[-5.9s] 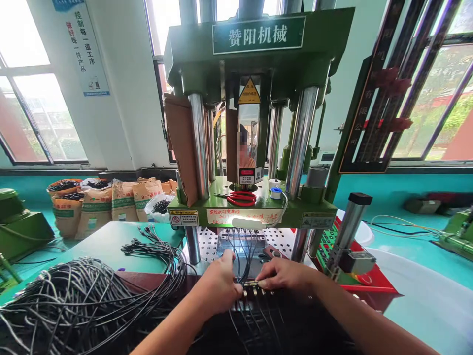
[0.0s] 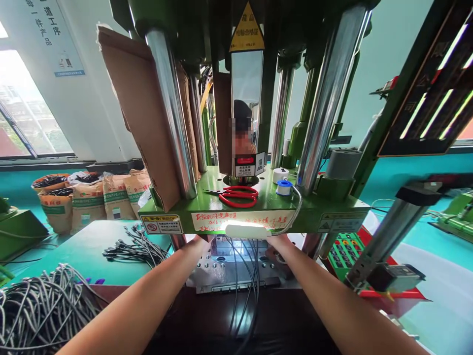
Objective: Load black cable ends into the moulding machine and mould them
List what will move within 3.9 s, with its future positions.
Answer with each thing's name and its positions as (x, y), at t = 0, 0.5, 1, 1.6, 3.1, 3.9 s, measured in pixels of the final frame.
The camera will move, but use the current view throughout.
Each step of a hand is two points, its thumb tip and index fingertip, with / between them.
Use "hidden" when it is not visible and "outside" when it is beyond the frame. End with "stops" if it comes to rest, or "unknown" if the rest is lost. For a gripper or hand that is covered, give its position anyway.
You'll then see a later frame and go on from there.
small bunch of black cables: hidden (247, 275) (244, 282) (247, 276) (248, 280) (249, 290)

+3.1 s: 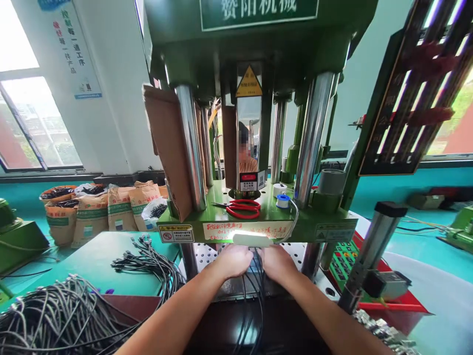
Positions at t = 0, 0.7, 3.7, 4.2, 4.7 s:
small bunch of black cables: (253, 291) (255, 302) (249, 301) (250, 310) (236, 307)
right hand: (254, 252)/(257, 252) (251, 254)/(248, 248) unknown

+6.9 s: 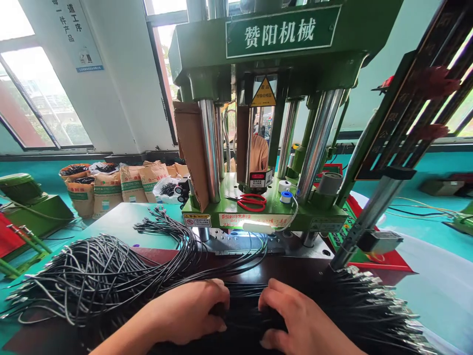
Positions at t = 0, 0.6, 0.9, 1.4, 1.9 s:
left hand: (221, 333)/(223, 323) (226, 311)/(227, 305) (217, 337)/(223, 314) (222, 306)/(222, 302) (224, 292)/(220, 292)
right hand: (271, 341)/(263, 318) (268, 306)/(267, 308) (271, 326)/(260, 316) (250, 329)/(246, 296) (289, 308)/(280, 307)

